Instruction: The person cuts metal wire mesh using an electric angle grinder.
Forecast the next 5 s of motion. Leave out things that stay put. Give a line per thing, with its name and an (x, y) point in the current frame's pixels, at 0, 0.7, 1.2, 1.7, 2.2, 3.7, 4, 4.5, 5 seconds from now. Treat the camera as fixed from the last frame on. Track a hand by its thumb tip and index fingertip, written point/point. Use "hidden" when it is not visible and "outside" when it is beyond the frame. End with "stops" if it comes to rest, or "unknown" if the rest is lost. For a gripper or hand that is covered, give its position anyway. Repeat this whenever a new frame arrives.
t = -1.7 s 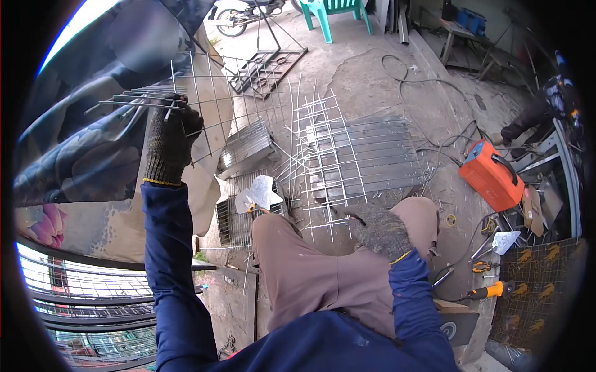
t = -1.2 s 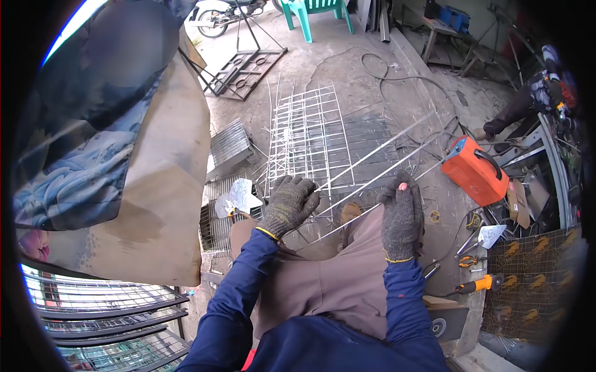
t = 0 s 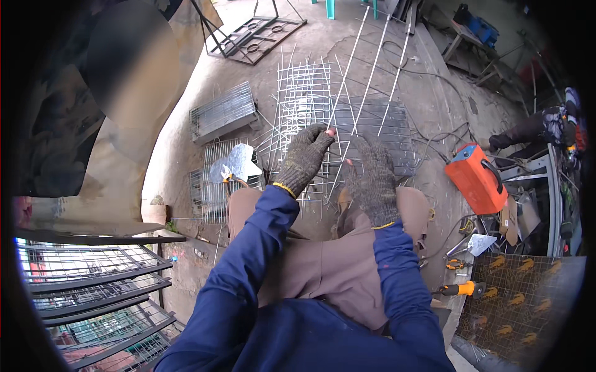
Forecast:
narrow wire mesh strip: (357, 116) (319, 129) (348, 132) (352, 130) (417, 110) (405, 124) (394, 135) (396, 132) (393, 139)
left hand: (334, 136)/(328, 138) (321, 174)/(301, 148) (331, 181)/(312, 159) (322, 165)/(310, 156) (318, 167)/(307, 156) (308, 167)/(302, 156) (308, 168)/(301, 156) (305, 169)/(298, 159) (304, 167)/(286, 145)
right hand: (347, 167)/(358, 143) (345, 161)/(366, 147) (361, 179)/(372, 172) (375, 173)/(377, 175) (438, 146)/(441, 141) (428, 176)/(428, 165) (389, 185)/(394, 172) (387, 180)/(393, 169) (418, 188)/(421, 181)

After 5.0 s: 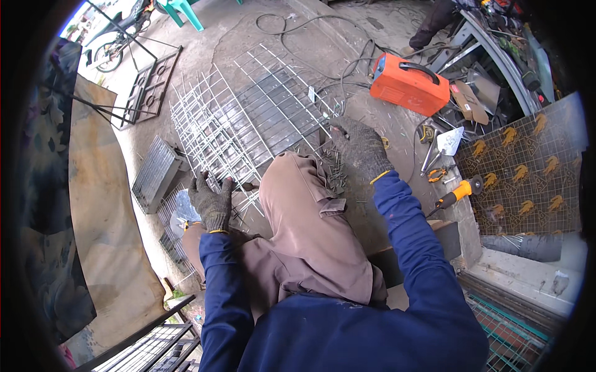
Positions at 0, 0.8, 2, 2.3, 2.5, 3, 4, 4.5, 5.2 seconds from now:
yellow angle grinder: (460, 192) (460, 192) (461, 198) (461, 188) (458, 186) (453, 180) (438, 180) (439, 177) (456, 180)
left hand: (228, 181)/(202, 174) (226, 169)/(207, 163) (305, 114)/(286, 91) (308, 112)/(287, 90) (309, 111)/(288, 90) (313, 111)/(291, 90) (385, 234)/(398, 193) (386, 225)/(394, 185) (393, 232)/(398, 197)
right hand: (334, 134)/(336, 124) (449, 246)/(457, 244) (436, 210)/(440, 217) (448, 192)/(446, 199) (462, 187)/(456, 190) (448, 213)/(432, 202) (452, 179)/(429, 156) (436, 171)/(432, 166) (447, 181)/(447, 179)

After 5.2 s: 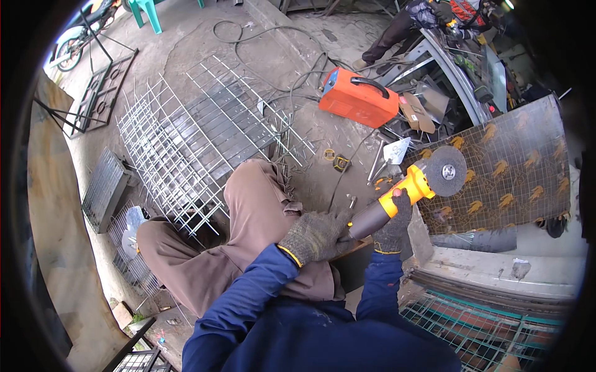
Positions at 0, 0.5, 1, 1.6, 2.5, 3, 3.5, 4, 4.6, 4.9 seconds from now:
yellow angle grinder: (407, 192) (395, 189) (391, 179) (375, 172) (351, 156) (350, 157) (349, 156) (351, 156) (350, 154) (354, 141)
left hand: (347, 243)/(350, 209) (347, 240)/(352, 201) (320, 168)/(309, 143) (264, 123)/(243, 100) unknown
right hand: (398, 192)/(397, 189) (387, 186)/(386, 184) (380, 179)/(383, 176) (362, 182)/(372, 166) (340, 170)/(352, 150) (340, 170)/(352, 151) (339, 169)/(351, 150) (340, 170)/(352, 150) (341, 168)/(352, 149) (342, 156)/(352, 136)

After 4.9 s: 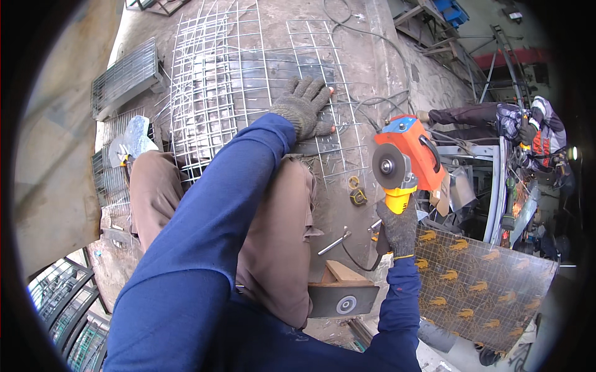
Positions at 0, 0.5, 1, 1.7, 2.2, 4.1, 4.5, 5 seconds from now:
yellow angle grinder: (397, 199) (385, 185) (383, 183) (384, 183) (388, 166) (383, 145) (377, 137) (378, 136)
right hand: (379, 205)/(396, 193) (369, 193)/(387, 183) (368, 191)/(386, 181) (368, 191)/(387, 182) (371, 175)/(390, 167) (367, 156)/(385, 151) (363, 148)/(381, 141) (363, 149)/(381, 141)

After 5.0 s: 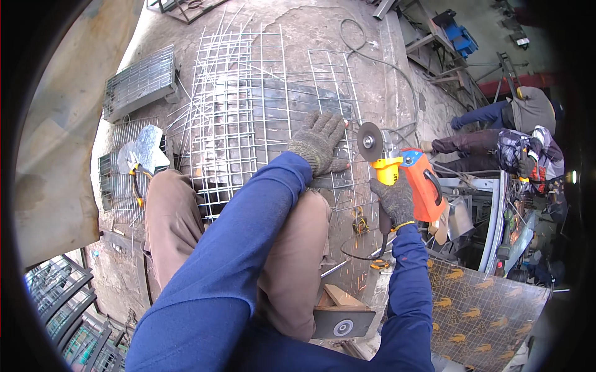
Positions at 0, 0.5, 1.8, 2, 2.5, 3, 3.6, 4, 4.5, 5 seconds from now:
yellow angle grinder: (386, 172) (387, 173) (384, 151) (384, 150) (385, 152) (386, 148) (384, 129) (383, 130) (387, 126) (392, 125)
right hand: (372, 183)/(388, 176) (373, 184)/(389, 176) (370, 161)/(386, 155) (371, 162)/(386, 155) (371, 163)/(389, 157) (371, 159)/(392, 148) (371, 141)/(387, 139) (368, 143)/(385, 140) (371, 139)/(381, 136) (377, 135)/(386, 130)

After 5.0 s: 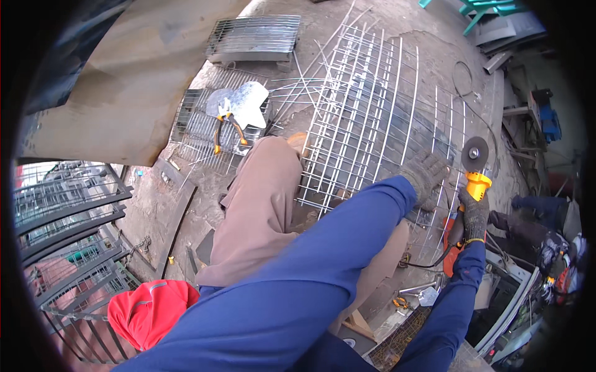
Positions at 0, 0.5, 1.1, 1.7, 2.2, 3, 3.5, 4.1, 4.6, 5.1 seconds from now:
narrow wire mesh strip: (441, 172) (440, 174) (440, 171) (439, 170) (443, 165) (429, 209) (426, 211) (420, 215) stops
yellow angle grinder: (477, 187) (479, 173) (475, 169) (478, 170) (478, 166) (488, 238) (462, 250) (468, 233) (464, 205) (463, 204)
left hand: (433, 210)/(446, 169) (431, 211)/(445, 170) (431, 211)/(445, 170) (431, 211)/(446, 173) (432, 207)/(445, 175) (407, 235)/(445, 206) (419, 215)/(438, 174) (429, 195)/(438, 172) stops
right hand: (462, 190)/(469, 189) (464, 180)/(478, 182) (461, 175)/(474, 178) (468, 175)/(473, 176) (467, 173)/(472, 169) (476, 239)/(479, 238) (448, 252)/(452, 253) (454, 236)/(462, 237) (449, 210)/(461, 212) (448, 208)/(461, 209)

